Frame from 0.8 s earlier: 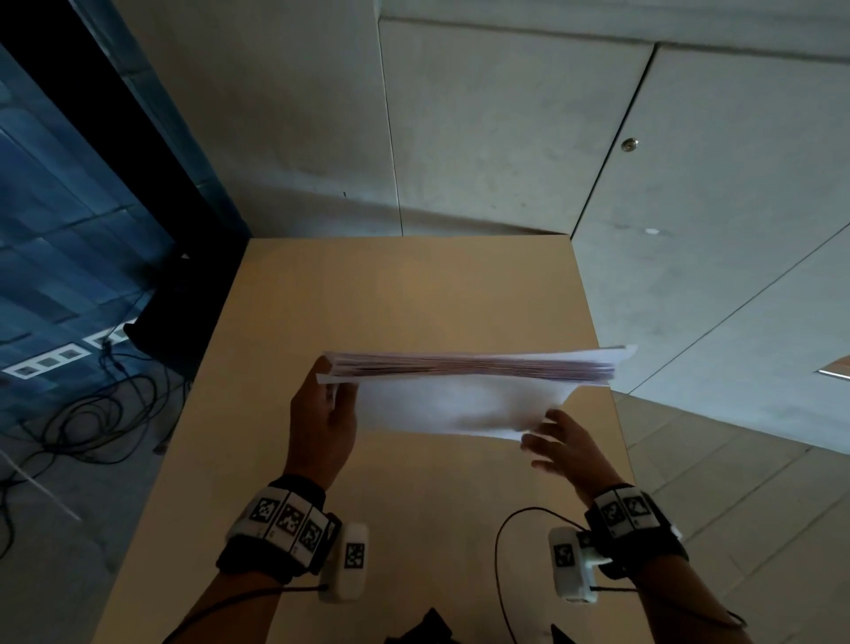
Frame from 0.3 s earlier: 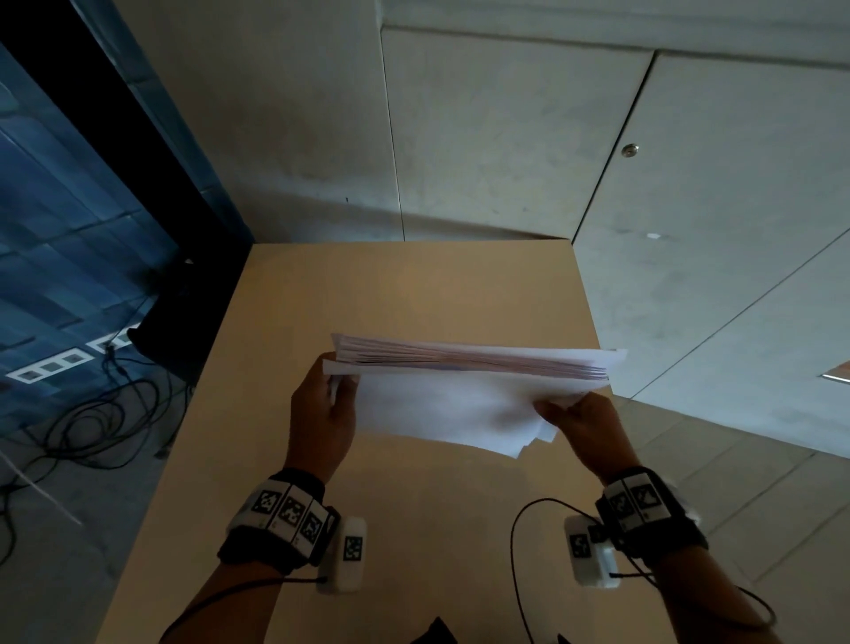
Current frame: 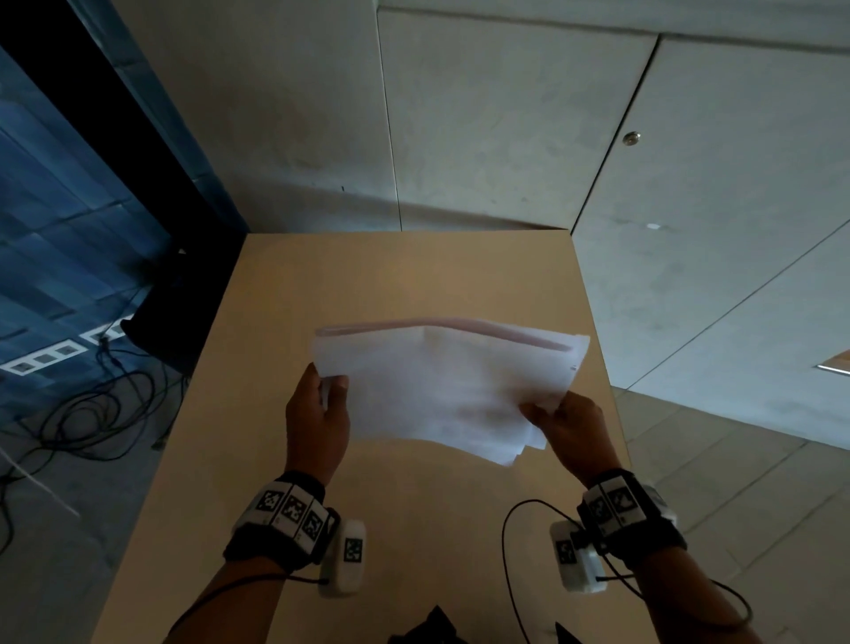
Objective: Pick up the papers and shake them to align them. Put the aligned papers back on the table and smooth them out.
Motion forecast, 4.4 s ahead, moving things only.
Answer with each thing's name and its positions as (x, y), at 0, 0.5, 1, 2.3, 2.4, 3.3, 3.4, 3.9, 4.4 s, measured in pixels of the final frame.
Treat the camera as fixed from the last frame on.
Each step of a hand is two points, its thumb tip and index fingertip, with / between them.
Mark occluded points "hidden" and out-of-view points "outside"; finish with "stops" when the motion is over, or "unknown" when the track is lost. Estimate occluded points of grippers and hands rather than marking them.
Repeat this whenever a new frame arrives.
stack of white paper sheets: (449, 388) (450, 359) (447, 400) (442, 406) (442, 404) (445, 413) (444, 419) (434, 451) (447, 444)
left hand: (344, 379)/(339, 367) (356, 388)/(347, 363) (356, 413)/(353, 399) (349, 411)/(345, 399) (344, 410)/(340, 405) (357, 418)/(359, 404) (356, 412)/(359, 405) (357, 398)/(362, 384) (419, 387)/(435, 364)
right hand: (527, 403)/(528, 409) (525, 402)/(523, 412) (526, 426)/(523, 419) (520, 430)/(519, 430) (522, 427)/(522, 425) (517, 430)/(515, 419) (516, 436)/(514, 435) (525, 479)/(527, 468) (494, 408)/(491, 406)

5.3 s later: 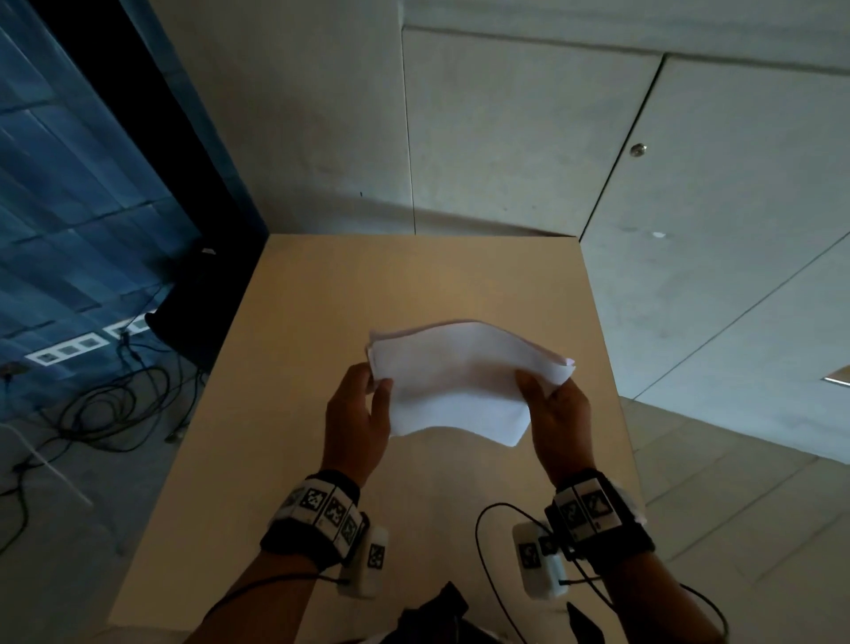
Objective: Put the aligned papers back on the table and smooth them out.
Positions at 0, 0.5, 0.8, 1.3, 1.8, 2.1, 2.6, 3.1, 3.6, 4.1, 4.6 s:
stack of white paper sheets: (460, 381) (453, 371) (450, 388) (451, 391) (448, 417) (441, 439) (434, 404) (436, 420) (436, 350) (437, 357) (442, 352)
left hand: (387, 382)/(385, 375) (378, 381)/(375, 368) (382, 396)/(379, 382) (386, 401)/(387, 385) (393, 415)/(384, 389) (385, 446)/(375, 405) (374, 409)/(368, 375) (384, 418)/(383, 383) (378, 381)/(374, 369) (381, 368)/(376, 350) (380, 364)/(378, 353)
right hand: (524, 377)/(522, 366) (515, 393)/(513, 403) (503, 410)/(502, 411) (504, 413)/(501, 404) (502, 431)/(495, 416) (486, 452)/(490, 429) (479, 456)/(484, 410) (480, 465)/(484, 424) (486, 409)/(490, 388) (495, 375)/(498, 381) (504, 372)/(499, 370)

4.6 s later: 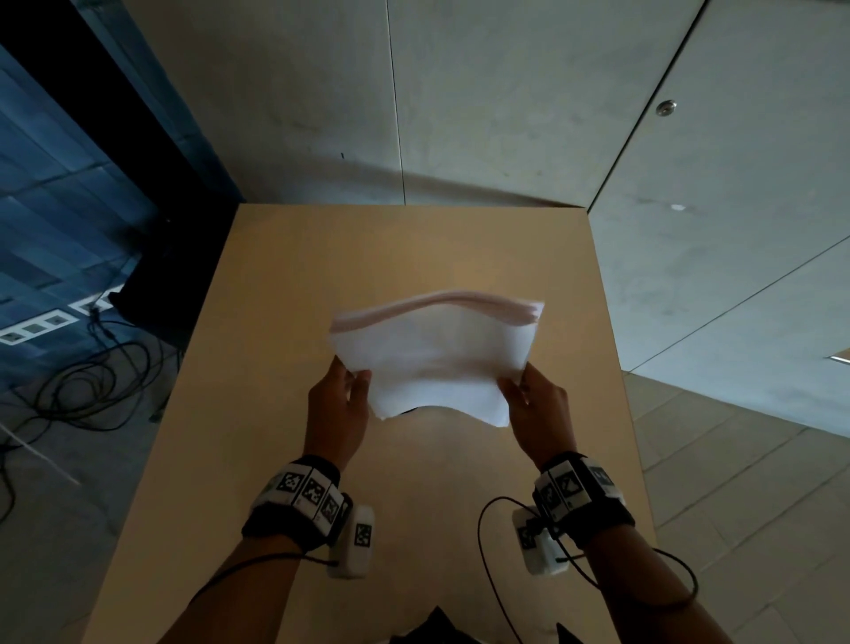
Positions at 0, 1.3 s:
stack of white paper sheets: (436, 357) (418, 394)
right hand: (506, 380)/(501, 376) (466, 407)/(479, 373)

